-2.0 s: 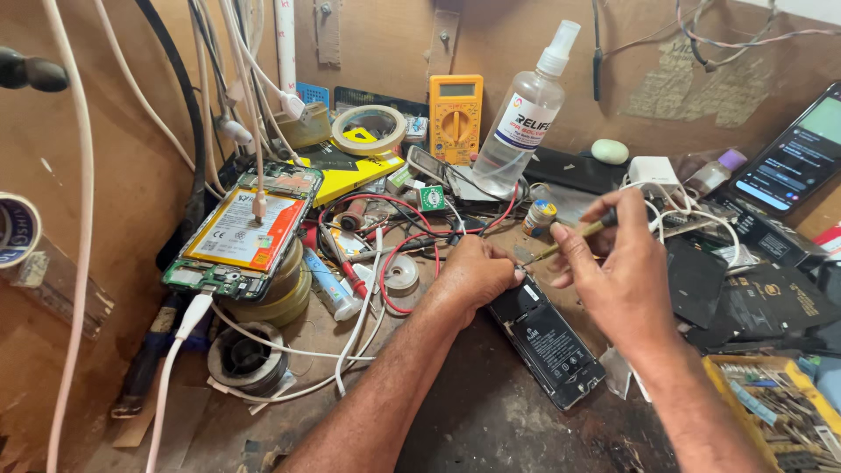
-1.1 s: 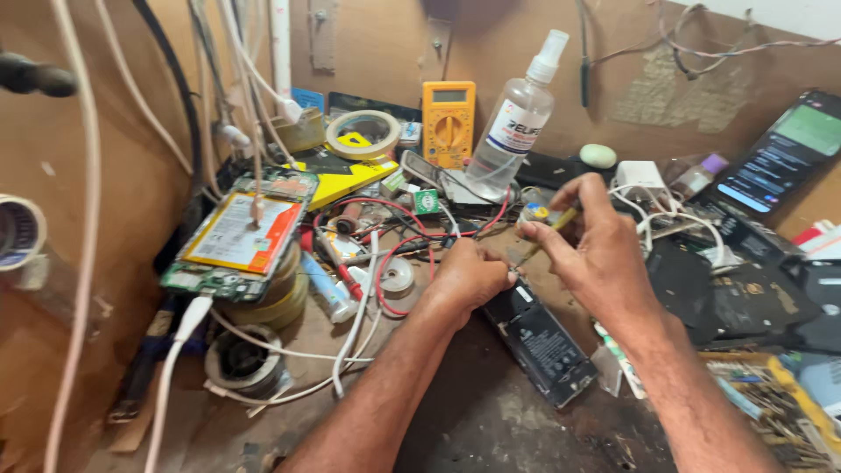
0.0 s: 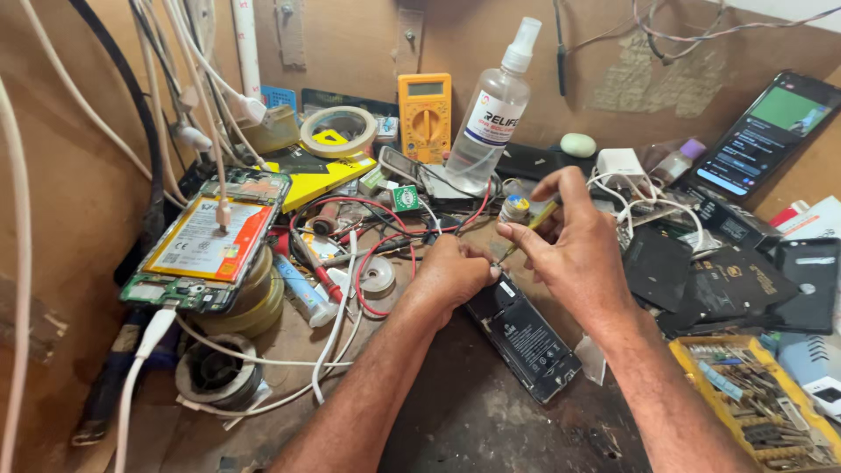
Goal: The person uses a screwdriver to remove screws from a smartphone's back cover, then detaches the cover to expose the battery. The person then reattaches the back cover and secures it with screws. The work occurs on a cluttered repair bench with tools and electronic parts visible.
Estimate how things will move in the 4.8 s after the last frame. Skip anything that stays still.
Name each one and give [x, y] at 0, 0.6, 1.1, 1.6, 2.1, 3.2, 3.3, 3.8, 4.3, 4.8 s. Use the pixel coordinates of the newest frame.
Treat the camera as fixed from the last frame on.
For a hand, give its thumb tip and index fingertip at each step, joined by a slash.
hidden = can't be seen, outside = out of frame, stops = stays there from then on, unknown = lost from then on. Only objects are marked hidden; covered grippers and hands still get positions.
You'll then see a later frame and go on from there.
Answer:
black smartphone with exposed battery: [518, 332] [518, 333] [518, 332] [521, 333] [521, 334] [521, 322] [523, 323] [517, 310] [508, 299] [498, 311]
yellow precision screwdriver with black cap: [532, 226] [526, 226] [531, 225] [533, 226] [531, 225] [649, 234] [638, 262] [566, 295] [592, 289] [605, 298]
left hand: [499, 273]/[496, 271] [498, 273]/[494, 274] [495, 274]/[495, 275] [496, 272]/[494, 274] [499, 271]/[499, 272] [497, 261]/[501, 257] [500, 257]/[505, 253] [505, 241]/[501, 241] [496, 251]/[501, 246] [490, 263]/[483, 251]
right hand: [510, 232]/[541, 206] [506, 232]/[526, 196] [511, 231]/[541, 204] [511, 232]/[531, 198] [512, 231]/[536, 201] [650, 222]/[693, 183] [633, 246]/[649, 215] [540, 287]/[537, 316] [567, 286]/[561, 299] [575, 302]/[578, 307]

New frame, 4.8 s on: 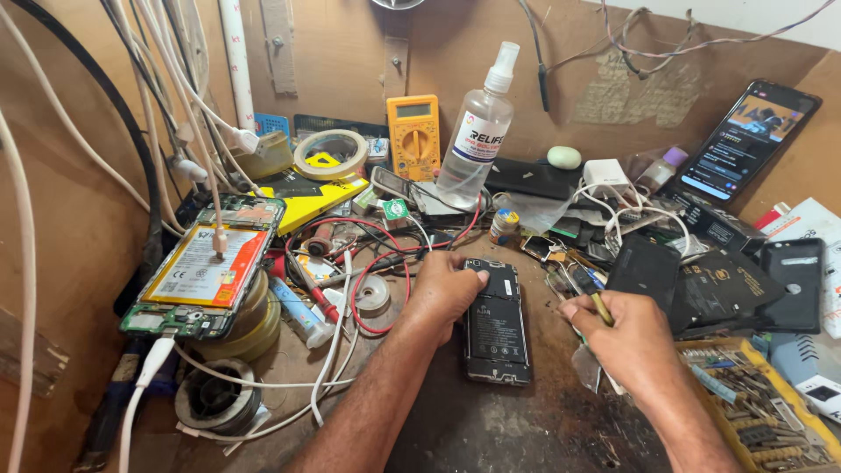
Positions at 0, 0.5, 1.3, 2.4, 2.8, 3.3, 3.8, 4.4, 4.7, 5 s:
black smartphone with exposed battery: [495, 322] [488, 322] [491, 321] [511, 326] [508, 334] stops
yellow precision screwdriver with black cap: [599, 305] [609, 296] [570, 289] [564, 257] [527, 272] [524, 276] [539, 276] [526, 277] [527, 276] [545, 270]
left hand: [485, 275]/[478, 264] [477, 273]/[469, 261] [486, 270]/[480, 270] [513, 310]/[513, 294] stops
right hand: [570, 310]/[573, 315] [575, 298]/[569, 299] [544, 295]/[560, 296] [538, 266]/[535, 269] [514, 284]/[516, 276] [515, 287]/[514, 277] [513, 284]/[511, 276] [498, 282]/[518, 284] [503, 283]/[522, 284] [524, 270]/[530, 277]

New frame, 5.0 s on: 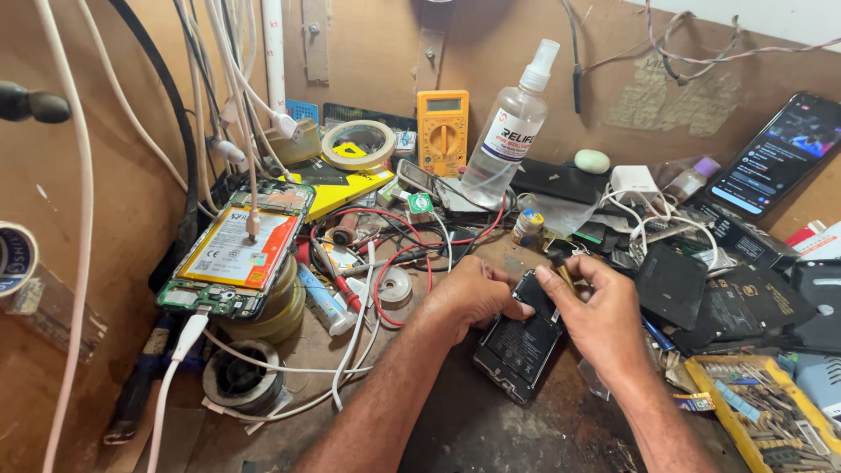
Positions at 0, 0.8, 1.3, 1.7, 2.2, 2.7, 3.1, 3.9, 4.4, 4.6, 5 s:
black smartphone with exposed battery: [522, 338] [518, 342] [518, 343] [520, 340] [488, 269] [467, 248] [511, 316] [484, 257] [475, 238] [473, 229] [458, 222]
yellow precision screwdriver with black cap: [565, 275] [544, 279] [544, 280] [555, 278] [589, 273] [546, 279] [579, 282] [590, 287] [574, 305] [573, 307] [501, 287]
left hand: [527, 314]/[527, 296] [519, 307]/[520, 296] [519, 308]/[519, 296] [522, 306]/[519, 294] [474, 239]/[483, 236] [449, 229]/[460, 224] [501, 288]/[506, 281] [472, 235]/[483, 241] [472, 223]/[495, 229] [463, 231]/[501, 236] [453, 217]/[484, 216]
right hand: [544, 274]/[549, 281] [515, 283]/[529, 293] [518, 286]/[530, 292] [531, 280]/[535, 286] [569, 267]/[564, 268] [527, 283]/[531, 277] [563, 274]/[564, 272] [560, 281]/[561, 280] [549, 304]/[550, 306] [548, 305]/[546, 306] [484, 293]/[487, 280]

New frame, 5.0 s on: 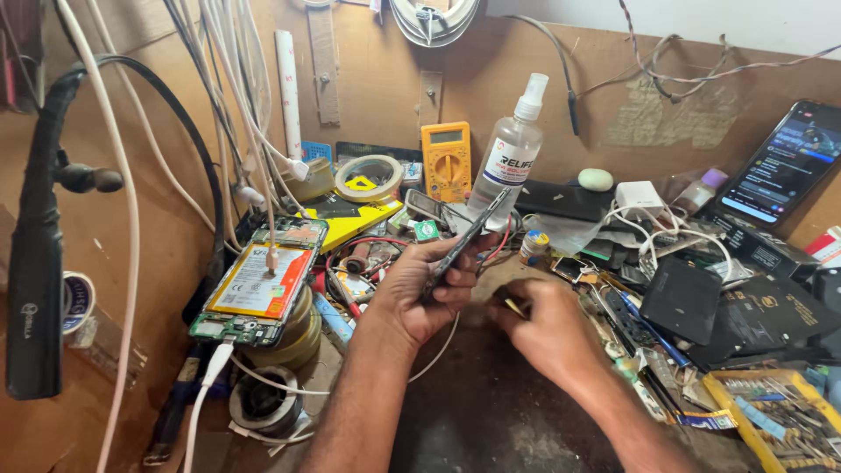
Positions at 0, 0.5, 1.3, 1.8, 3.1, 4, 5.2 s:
black smartphone with exposed battery: [467, 244] [472, 242] [515, 324] [519, 353] [523, 353] [518, 352] [521, 346]
yellow precision screwdriver with black cap: [514, 306] [485, 293] [634, 294] [566, 300] [559, 303] [561, 298] [640, 286]
left hand: [461, 240]/[491, 237] [462, 234]/[476, 239] [525, 305]/[531, 298] [531, 325]/[524, 311] [533, 321]/[531, 314] [532, 319]/[530, 315] [529, 316]/[523, 314]
right hand: [496, 312]/[499, 299] [471, 297]/[476, 282] [606, 282]/[601, 297] [544, 300]/[554, 297] [534, 304]/[539, 296] [531, 299]/[536, 294] [629, 267]/[619, 261]

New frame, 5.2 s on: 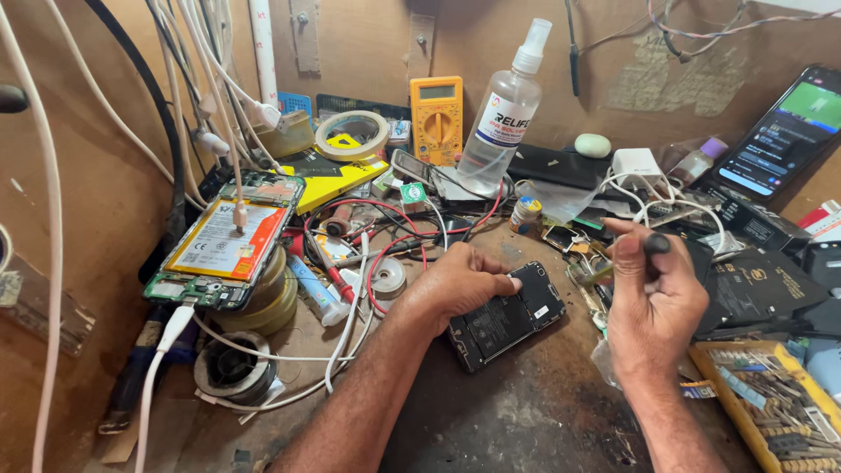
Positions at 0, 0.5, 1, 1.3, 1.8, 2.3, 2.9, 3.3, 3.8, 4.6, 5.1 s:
yellow precision screwdriver with black cap: [633, 258] [582, 253] [574, 256] [572, 257] [568, 256] [564, 240] [557, 238] stops
right hand: [624, 238]/[613, 231] [565, 253]/[637, 200] [558, 258]/[608, 206] [556, 259]/[605, 205] [548, 256]/[585, 224] [538, 241]/[572, 220] [529, 242]/[564, 210] [527, 244]/[562, 214] [525, 244]/[550, 199] [527, 244]/[566, 214] [526, 246]/[552, 202]

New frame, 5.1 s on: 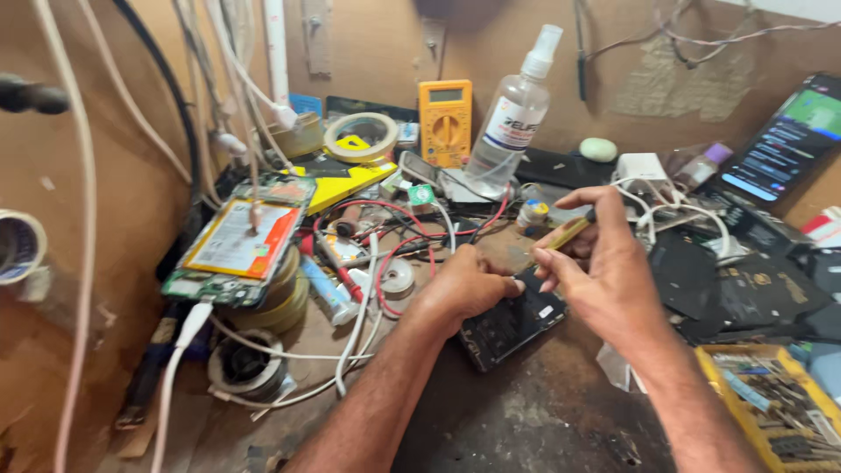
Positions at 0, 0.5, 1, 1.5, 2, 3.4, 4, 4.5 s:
black smartphone with exposed battery: [513, 319] [510, 319] [513, 318] [513, 320] [509, 306] stops
yellow precision screwdriver with black cap: [557, 240] [559, 243] [562, 241] [552, 238] [638, 241] [620, 290] [616, 298] [586, 297]
left hand: [523, 290]/[519, 284] [520, 290]/[506, 289] [519, 292]/[504, 294] [517, 293]/[504, 292] [514, 278]/[509, 281] [504, 273]/[498, 244] stops
right hand: [532, 248]/[558, 205] [533, 248]/[572, 220] [530, 245]/[571, 220] [525, 242]/[560, 212] [622, 228]/[690, 191] [592, 292]/[602, 299] [589, 299]/[596, 297] [557, 308]/[574, 302]

